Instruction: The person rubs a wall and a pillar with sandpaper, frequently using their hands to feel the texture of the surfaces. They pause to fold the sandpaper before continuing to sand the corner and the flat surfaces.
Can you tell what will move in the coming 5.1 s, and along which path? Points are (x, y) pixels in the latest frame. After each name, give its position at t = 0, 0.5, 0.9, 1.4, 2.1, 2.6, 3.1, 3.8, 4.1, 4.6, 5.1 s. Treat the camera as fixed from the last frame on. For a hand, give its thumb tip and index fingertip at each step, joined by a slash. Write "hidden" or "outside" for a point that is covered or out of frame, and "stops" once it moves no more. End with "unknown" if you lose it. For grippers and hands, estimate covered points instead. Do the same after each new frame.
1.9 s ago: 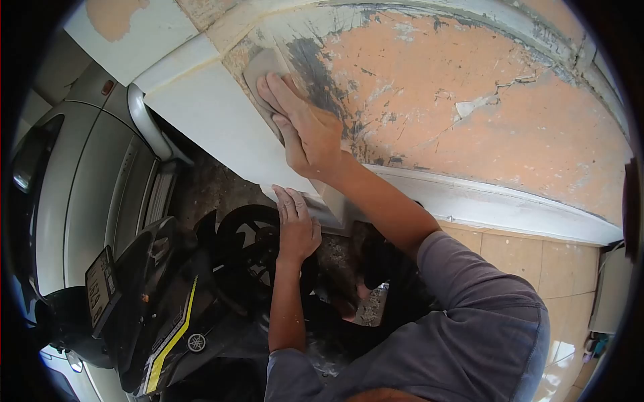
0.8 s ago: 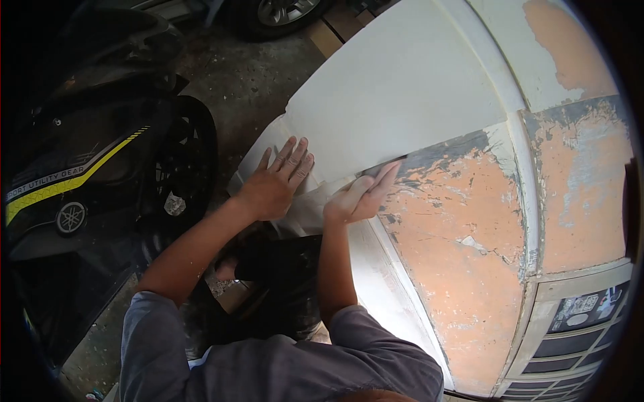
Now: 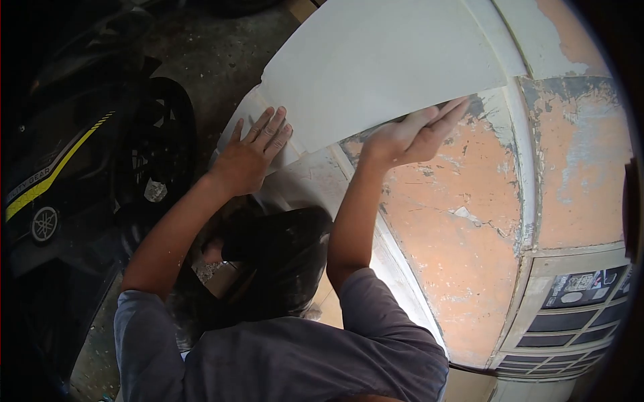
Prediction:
folded piece of sandpaper: (443, 107) (377, 128) (413, 114) (331, 147) (353, 190) (329, 219) (346, 234) (341, 251) (329, 250) (329, 246) (320, 237)
left hand: (260, 160)/(287, 125) (254, 156)/(288, 124) (253, 156)/(287, 125) (253, 157)/(286, 126) (350, 86)/(357, 23) (443, 156)/(479, 97) (453, 161)/(487, 135) (295, 216)/(301, 173) (493, 141)/(534, 119) (357, 50)/(312, 9) (384, 134)/(382, 70)
right hand: (433, 109)/(460, 99) (371, 135)/(400, 119) (405, 120)/(439, 106) (326, 155)/(352, 137) (361, 207)/(367, 187) (342, 232)/(340, 217) (355, 244)/(356, 232) (353, 256)/(352, 246) (342, 256)/(339, 245) (343, 252)/(341, 240) (336, 245)/(332, 232)

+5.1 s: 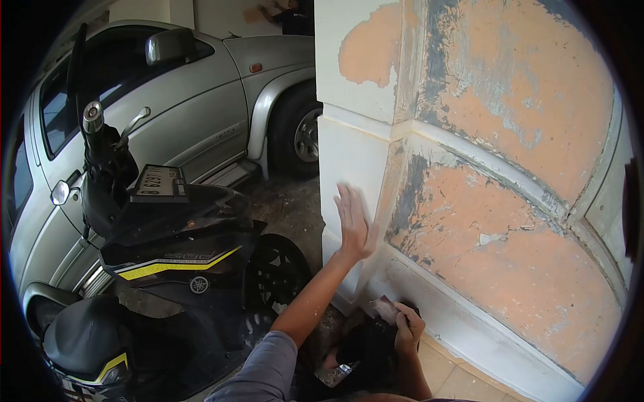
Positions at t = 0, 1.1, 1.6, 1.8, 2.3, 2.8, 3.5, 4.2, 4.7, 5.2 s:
folded piece of sandpaper: (385, 310) (396, 316) (400, 316) (411, 315) (401, 315) (401, 317) (376, 297) (404, 307) (430, 307) (465, 321)
left hand: (380, 221)/(351, 189) (369, 239)/(347, 213) (423, 244)/(431, 210) (399, 234)/(397, 202) (378, 231)/(384, 213) (340, 237)/(325, 214) (368, 285)/(373, 280) (362, 237)/(357, 213) (374, 268)/(373, 264) (398, 280)/(408, 263)
right hand: (400, 313)/(394, 304) (410, 320)/(406, 311) (412, 320)/(409, 312) (424, 319)/(422, 311) (415, 318)/(411, 310) (415, 321)/(410, 312) (383, 302)/(382, 292) (409, 308)/(405, 303) (435, 310)/(430, 304) (469, 324)/(469, 318)

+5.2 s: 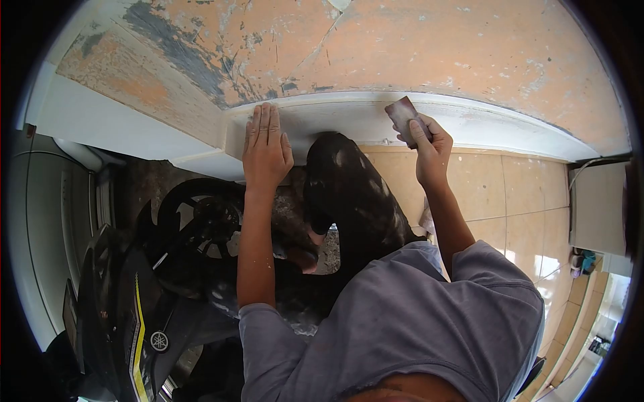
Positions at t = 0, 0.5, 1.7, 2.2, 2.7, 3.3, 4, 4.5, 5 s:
folded piece of sandpaper: (406, 120) (391, 111) (396, 89) (359, 94) (326, 43) (110, 72) (172, 117) (207, 115) (224, 104)
left hand: (282, 132)/(273, 107) (272, 169)/(266, 169) (274, 201)/(263, 193) (275, 202)/(263, 194) (272, 202)/(260, 194) (266, 201)/(253, 193) (275, 200)/(261, 191) (265, 201)/(253, 195) (263, 201)/(250, 194)
right hand: (413, 121)/(407, 113) (398, 117)/(397, 105) (416, 97)/(418, 71) (368, 103)/(363, 81) (337, 68)/(319, 41) (143, 94)/(110, 76) (192, 126)/(166, 109) (223, 114)/(210, 88) (232, 106)/(229, 84)

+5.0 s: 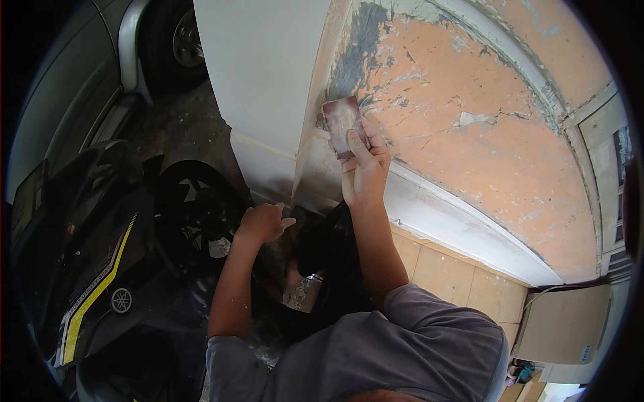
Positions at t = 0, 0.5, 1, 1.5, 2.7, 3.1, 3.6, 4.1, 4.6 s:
folded piece of sandpaper: (344, 127) (314, 100) (320, 62) (317, 83) (317, 81) (325, 47) outside (331, 14) (308, 108)
left hand: (293, 221)/(279, 208) (295, 223)/(281, 206) (303, 226)/(290, 212) (302, 225)/(289, 211) (301, 226)/(289, 211) (301, 227)/(288, 213) (303, 229)/(296, 216) (307, 227)/(299, 214) (292, 196)/(292, 182)
right hand: (351, 133)/(356, 115) (312, 128)/(318, 100) (327, 106)/(326, 70) (320, 118)/(322, 94) (316, 116)/(320, 96) (321, 85)/(328, 56) (340, 55)/(335, 21) (324, 64)/(329, 30) (306, 138)/(304, 112)

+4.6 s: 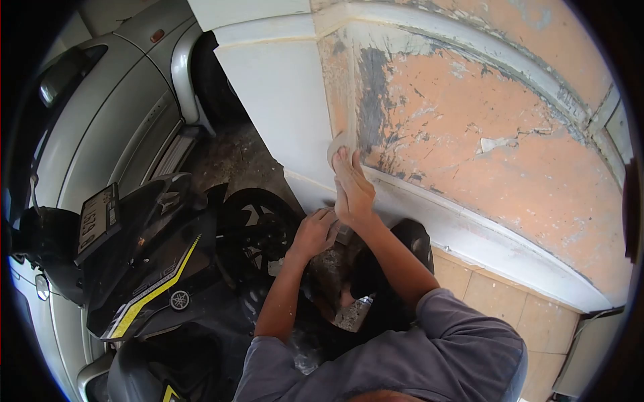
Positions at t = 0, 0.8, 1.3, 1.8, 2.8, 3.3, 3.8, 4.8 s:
folded piece of sandpaper: (339, 150) (345, 151) (347, 140) (346, 142) (345, 106) (343, 65) (343, 106) (344, 134)
left hand: (338, 225)/(338, 213) (335, 216)/(330, 189) (336, 219)/(332, 190) (335, 222)/(332, 191) (337, 223)/(333, 193) (338, 225)/(333, 194) stops
right hand: (341, 176)/(335, 155) (344, 168)/(343, 146) (356, 164)/(347, 142) (348, 158)/(349, 141) (352, 129)/(343, 99) (356, 93)/(351, 60) (352, 127)/(340, 98) (351, 158)/(342, 135)

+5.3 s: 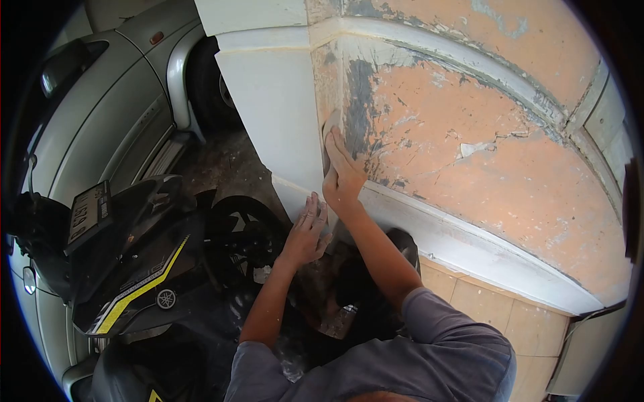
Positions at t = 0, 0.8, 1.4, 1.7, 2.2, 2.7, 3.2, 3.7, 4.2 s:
folded piece of sandpaper: (330, 128) (330, 99) (330, 38) (333, 106) (333, 87) (327, 67) (326, 62) (332, 77) (340, 173)
left hand: (328, 234)/(325, 203) (333, 234)/(329, 204) (336, 235)/(332, 204) (336, 237)/(334, 207) (338, 235)/(327, 203) (337, 234)/(328, 203) (337, 236)/(331, 204) (339, 237)/(332, 205) (313, 205)/(311, 185)
right hand: (340, 152)/(332, 128) (338, 136)/(333, 107) (342, 91)/(336, 57) (343, 147)/(338, 118) (339, 134)/(338, 103) (338, 118)/(334, 85) (338, 105)/(329, 76) (343, 119)/(337, 87) (354, 204)/(349, 179)

